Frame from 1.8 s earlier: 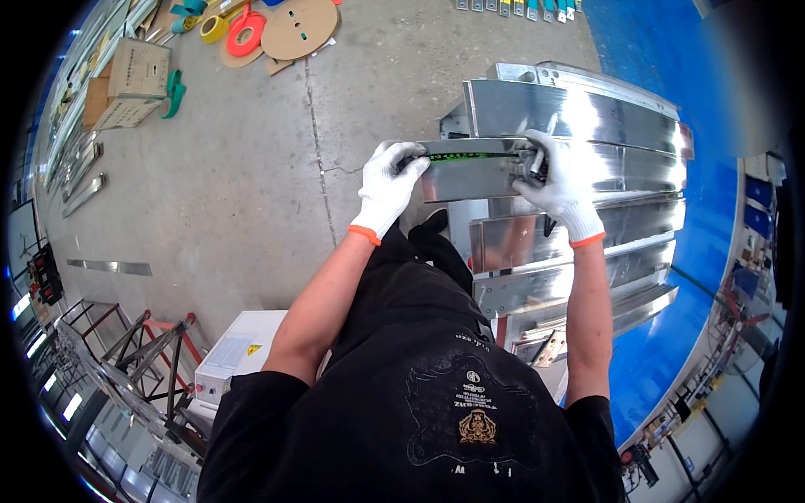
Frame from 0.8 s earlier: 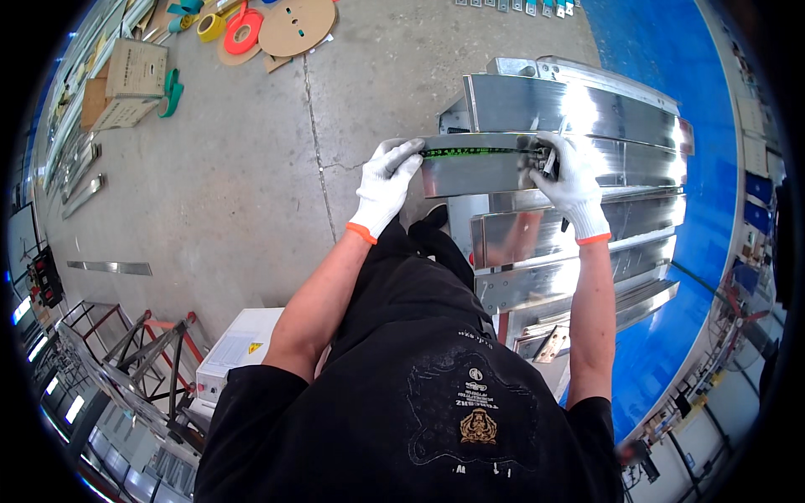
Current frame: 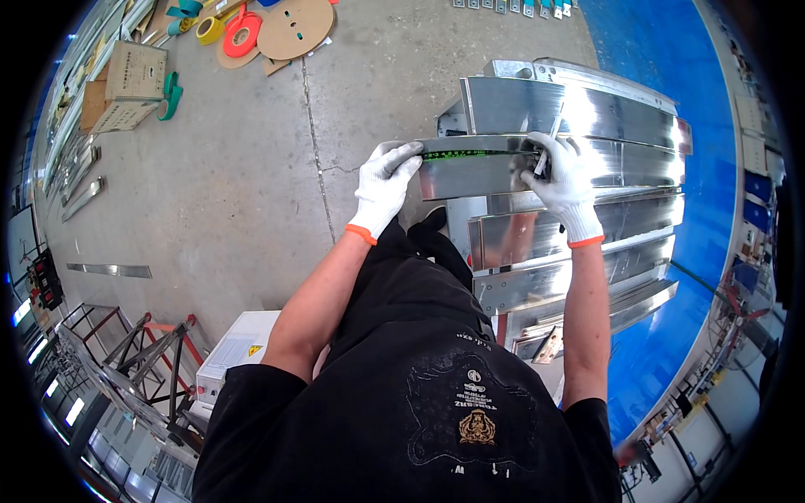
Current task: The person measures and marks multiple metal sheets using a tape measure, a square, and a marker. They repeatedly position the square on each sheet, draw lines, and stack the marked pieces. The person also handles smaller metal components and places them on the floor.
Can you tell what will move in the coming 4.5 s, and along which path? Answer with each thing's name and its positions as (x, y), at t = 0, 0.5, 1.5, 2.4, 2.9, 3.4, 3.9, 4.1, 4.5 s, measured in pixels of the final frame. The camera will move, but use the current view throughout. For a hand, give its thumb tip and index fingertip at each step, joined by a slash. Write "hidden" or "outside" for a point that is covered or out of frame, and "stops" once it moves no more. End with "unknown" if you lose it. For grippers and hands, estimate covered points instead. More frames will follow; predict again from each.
tape measure with green blade: (541, 163) (546, 164) (559, 167) (560, 167) (559, 167) (559, 168) (560, 168) (562, 169) (551, 168)
white marker with black end: (546, 151) (551, 154) (484, 176) (484, 176) (484, 177) (491, 183) (490, 180) (535, 187) (560, 166)
right hand: (530, 174)/(533, 136) (531, 171)/(540, 134) (466, 169)/(462, 162) (465, 169)/(461, 163) (466, 170)/(462, 164) (474, 178)/(471, 170) (474, 174)/(471, 161) (514, 162)/(515, 142) (535, 175)/(551, 141)

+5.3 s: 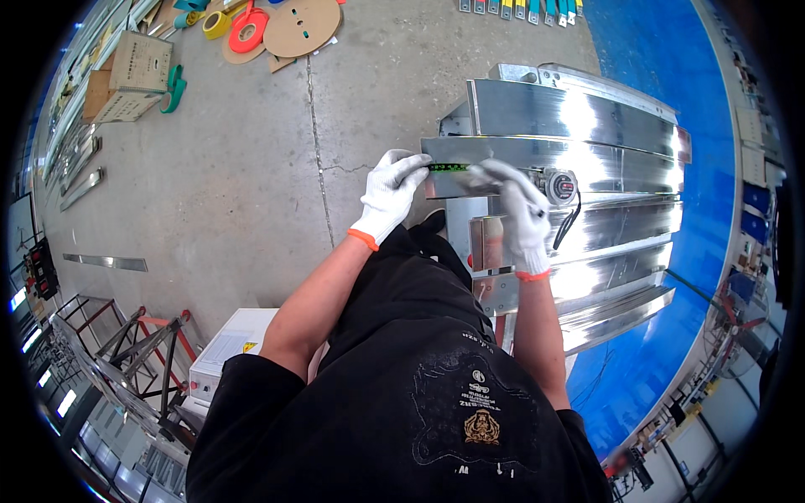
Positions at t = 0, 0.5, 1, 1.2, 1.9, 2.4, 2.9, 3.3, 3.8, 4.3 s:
tape measure with green blade: (561, 187) (561, 187) (562, 187) (562, 187) (565, 259) (497, 416) (469, 472) (460, 458) stops
white marker with black end: (509, 191) (488, 188) (490, 187) (534, 189) (578, 251) (503, 415) (502, 425) (501, 433) (494, 233) (486, 211)
metal template block with holes: hidden hidden hidden hidden hidden (553, 359) (549, 344) (487, 297) (458, 170) (457, 167)
left hand: (421, 172)/(427, 160) (421, 173)/(428, 160) (421, 172)/(428, 160) (421, 173)/(426, 160) (430, 176)/(442, 169) (496, 364)/(525, 355) (556, 330)/(554, 312) (483, 261)/(483, 251) (448, 150)/(449, 128) (429, 212)/(441, 127)
right hand: (502, 185)/(493, 161) (472, 178)/(467, 173) (474, 178)/(468, 170) (514, 172)/(519, 152) (549, 251)/(582, 235) (492, 406)/(516, 410) (478, 450)/(482, 464) (503, 422)/(516, 425) (478, 227)/(493, 211) (463, 213)/(477, 188)

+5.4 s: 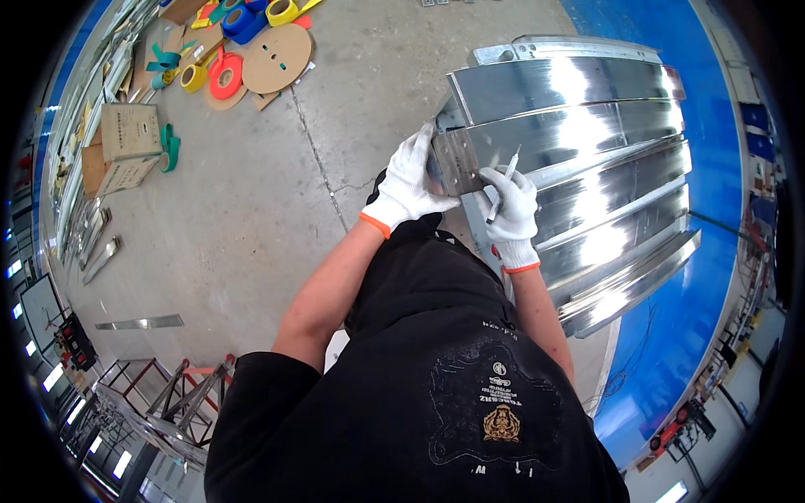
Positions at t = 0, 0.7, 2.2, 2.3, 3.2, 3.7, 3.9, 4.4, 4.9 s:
white marker with black end: (504, 186) (502, 186) (472, 166) (472, 165) (467, 152) (493, 149) (485, 139) (489, 170) (476, 182)
right hand: (479, 195)/(484, 173) (479, 195)/(484, 171) (460, 168)/(462, 151) (459, 167)/(462, 150) (455, 149)/(456, 138) (482, 145)/(481, 136) (475, 138)/(474, 132) (475, 170)/(476, 157) (464, 182)/(466, 173)

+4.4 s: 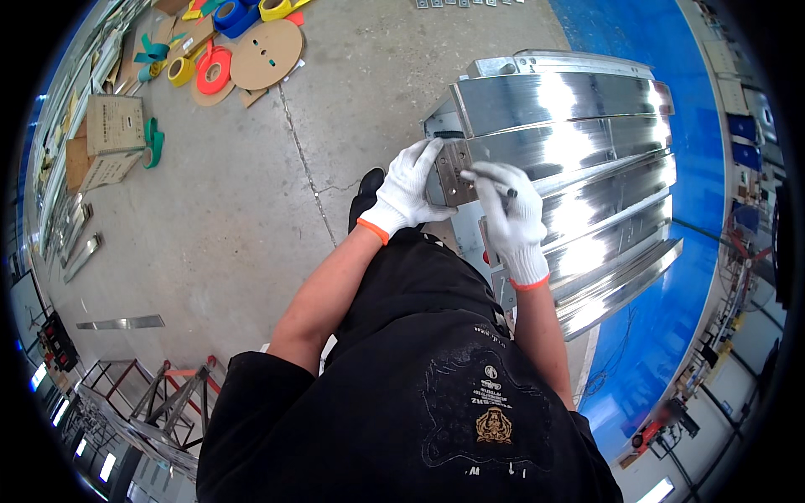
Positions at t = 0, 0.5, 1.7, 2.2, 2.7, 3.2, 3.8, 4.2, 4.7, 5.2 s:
white marker with black end: (491, 184) (477, 195) (496, 188) (557, 242) (601, 436) outside (608, 464) (663, 361) (693, 284) (702, 270)
metal template block with holes: (457, 172) (457, 170) (458, 173) (455, 176) (449, 179) (512, 287) (560, 317) (557, 318) (618, 322) (643, 247)
left hand: (449, 209)/(439, 140) (449, 207)/(439, 138) (449, 210)/(439, 140) (451, 216)/(441, 139) (441, 200)/(458, 139) (504, 313)/(528, 253) (567, 350)/(560, 280) (569, 352)/(540, 283) (624, 346)/(607, 298) (649, 263)/(635, 221)
right hand: (477, 183)/(479, 170) (465, 194)/(467, 185) (486, 186)/(487, 178) (546, 234)/(555, 223) (582, 448)/(609, 443) outside (606, 449)/(616, 449) (662, 352)/(670, 342) (691, 278)/(695, 270) (699, 265)/(702, 258)

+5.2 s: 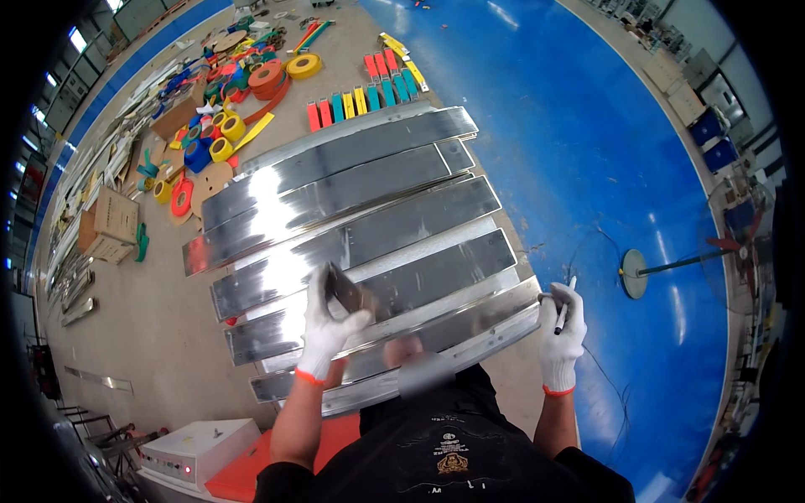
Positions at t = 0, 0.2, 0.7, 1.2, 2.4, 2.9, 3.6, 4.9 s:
white marker with black end: (565, 306) (568, 251) (538, 199) (472, 180) (467, 185) (467, 188) (467, 191) (446, 149)
metal template block with holes: (348, 294) (388, 218) (432, 166) (430, 175) (435, 174) stops
left hand: (368, 315)/(325, 266) (399, 238)/(368, 187) (426, 189)/(425, 145) (425, 202)/(421, 148) (431, 202)/(425, 153) stops
right hand: (551, 301)/(556, 286) (553, 252)/(557, 240) (524, 201)/(525, 190) (460, 185)/(463, 167) (451, 192)/(457, 169) (451, 200)/(456, 171) (449, 199)/(456, 175) (437, 155)/(434, 148)

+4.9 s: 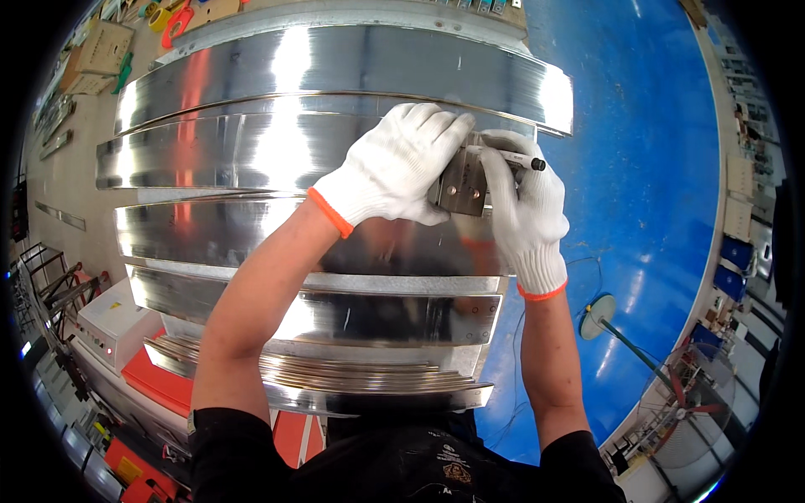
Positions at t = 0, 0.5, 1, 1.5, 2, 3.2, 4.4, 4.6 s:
white marker with black end: (508, 156) (497, 137) (529, 159) (524, 160) (495, 194) (511, 190) hidden hidden
metal template block with holes: (464, 179) (462, 179) (466, 174) (466, 174) (467, 173) (466, 173) (439, 192) (443, 218)
left hand: (438, 206)/(466, 122) (442, 201)/(463, 121) (438, 207)/(465, 125) (435, 205)/(467, 129) (438, 204)/(467, 131) (435, 206)/(467, 130) (249, 131)/(222, 119) (254, 137)/(228, 124)
right hand: (485, 156)/(489, 138) (471, 138)/(475, 126) (510, 153)/(509, 143) (501, 156)/(502, 147) (471, 194)/(472, 180) (493, 185)/(495, 182) (441, 231)/(445, 141) (447, 254)/(447, 170)

